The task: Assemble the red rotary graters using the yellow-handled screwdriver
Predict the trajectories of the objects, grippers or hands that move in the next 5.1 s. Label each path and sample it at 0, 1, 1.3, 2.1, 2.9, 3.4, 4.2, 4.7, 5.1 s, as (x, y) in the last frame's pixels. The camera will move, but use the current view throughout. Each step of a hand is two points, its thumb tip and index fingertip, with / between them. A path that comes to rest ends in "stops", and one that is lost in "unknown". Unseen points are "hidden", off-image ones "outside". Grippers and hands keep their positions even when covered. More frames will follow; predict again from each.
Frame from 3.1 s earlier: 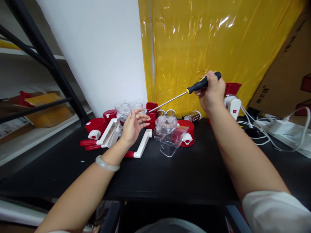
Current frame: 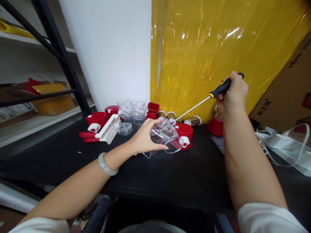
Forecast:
yellow and black screwdriver: hidden (205, 98) (206, 104) (209, 121) (204, 121) stops
clear plastic grater body: (164, 135) (164, 134) (162, 139) (161, 143) stops
left hand: (167, 149)/(164, 120) (166, 149)/(163, 120) (161, 151)/(163, 124) (158, 153)/(166, 124) (158, 147)/(163, 124) stops

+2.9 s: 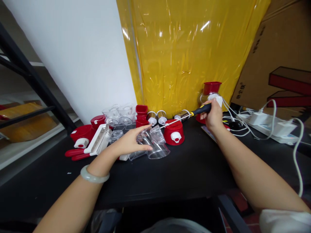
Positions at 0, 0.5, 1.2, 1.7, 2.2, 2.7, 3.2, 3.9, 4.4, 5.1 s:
yellow and black screwdriver: (191, 115) (192, 114) (192, 114) (192, 114) (193, 114) (193, 115) (197, 117) (199, 115) (196, 114) (193, 114)
clear plastic grater body: (153, 142) (153, 142) (153, 143) (153, 143) (153, 143) (154, 144) (153, 146) (146, 125) (143, 123) (143, 123)
left hand: (151, 149)/(152, 125) (151, 149)/(152, 125) (151, 149)/(152, 125) (152, 149)/(153, 125) (152, 150)/(153, 125) (151, 153)/(153, 126) (152, 158)/(153, 131) (147, 136)/(141, 114) (144, 132)/(139, 112) (144, 133)/(139, 112)
right hand: (214, 97)/(205, 104) (209, 98)/(205, 103) (215, 97)/(205, 103) (211, 98)/(206, 104) (213, 98)/(205, 103) (211, 99)/(206, 102) (227, 99)/(213, 104) (236, 102)/(222, 103) unknown

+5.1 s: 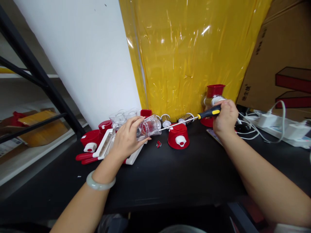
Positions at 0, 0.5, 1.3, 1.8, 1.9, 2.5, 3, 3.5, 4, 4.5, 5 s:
yellow and black screwdriver: (198, 117) (210, 112) (193, 127) (181, 133) (180, 133) (179, 137) (174, 156) (173, 150) stops
clear plastic grater body: (148, 127) (145, 128) (141, 130) (146, 125) (146, 126) (147, 127) (147, 124) (156, 113) (176, 116) (178, 117) (177, 110)
left hand: (150, 137)/(144, 117) (149, 139)/(131, 122) (148, 141)/(126, 123) (150, 138)/(139, 113) (150, 137)/(141, 113) (150, 138)/(141, 115) (151, 134)/(141, 111) (154, 123)/(154, 102) (171, 110)/(186, 117) (173, 115)/(191, 115) (180, 121)/(192, 125)
right hand: (223, 101)/(217, 107) (234, 101)/(229, 105) (212, 108)/(207, 112) (193, 114)/(192, 119) (193, 115)/(192, 119) (185, 128)/(189, 125) (190, 162)/(187, 153) (160, 120)/(161, 110) (175, 89)/(164, 90) (175, 97)/(173, 94) (176, 95)/(174, 89)

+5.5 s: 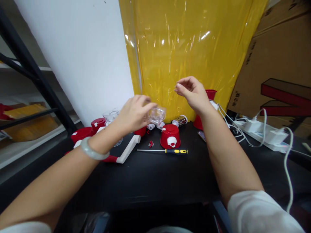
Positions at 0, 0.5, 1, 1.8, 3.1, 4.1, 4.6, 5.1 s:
clear plastic grater body: (155, 117) (144, 125) (145, 132) (146, 132) (149, 140) stops
left hand: (152, 117)/(156, 108) (145, 133)/(135, 121) (145, 134)/(138, 126) (148, 142)/(137, 125) (150, 145)/(146, 131) (154, 150)/(144, 131) (153, 149)/(146, 133) (153, 149)/(146, 134)
right hand: (175, 86)/(175, 85) (168, 136)/(168, 134) (167, 134)/(170, 135) (171, 122)/(169, 121) (161, 134)/(163, 134) (171, 130)/(161, 128) (168, 131)/(158, 129) (167, 131)/(158, 130)

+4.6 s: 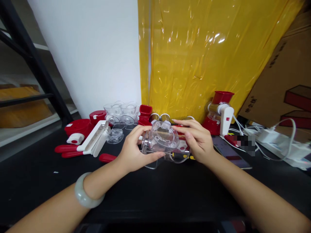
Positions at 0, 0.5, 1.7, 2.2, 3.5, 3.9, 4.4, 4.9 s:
yellow and black screwdriver: (185, 156) (185, 156) (185, 156) (185, 156) (185, 156) (185, 156) (171, 155) (188, 146)
clear plastic grater body: (163, 140) (162, 140) (164, 143) (164, 144) (165, 147) (152, 129) (148, 126) (145, 125)
left hand: (164, 153)/(156, 133) (164, 153)/(156, 134) (165, 157)/(158, 133) (165, 159)/(158, 134) (163, 160)/(158, 133) (150, 134)/(145, 122) (147, 134)/(139, 118) (143, 127)/(137, 117)
right hand: (185, 133)/(172, 129) (183, 134)/(172, 130) (177, 134)/(172, 133) (176, 134)/(177, 134) (181, 129)/(178, 128) (190, 128)/(193, 133) (185, 161)/(188, 156) (201, 131)/(200, 130)

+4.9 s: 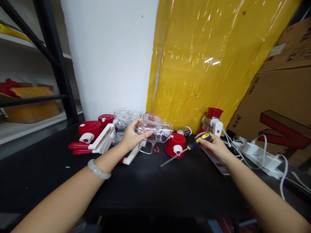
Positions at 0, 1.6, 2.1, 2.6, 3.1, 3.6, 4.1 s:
yellow and black screwdriver: (188, 148) (234, 124) (207, 132) (209, 131) (211, 130) (202, 131) (200, 134)
clear plastic grater body: (153, 130) (163, 144) (164, 145) (163, 146) (163, 146) (162, 146) (161, 148)
left hand: (152, 131)/(146, 123) (162, 154)/(161, 136) (163, 152)/(162, 134) (163, 152)/(162, 134) (162, 152)/(162, 136) (162, 150)/(161, 134) (162, 153)/(162, 137)
right hand: (198, 138)/(197, 138) (284, 110)/(253, 107) (229, 120)/(220, 126) unknown

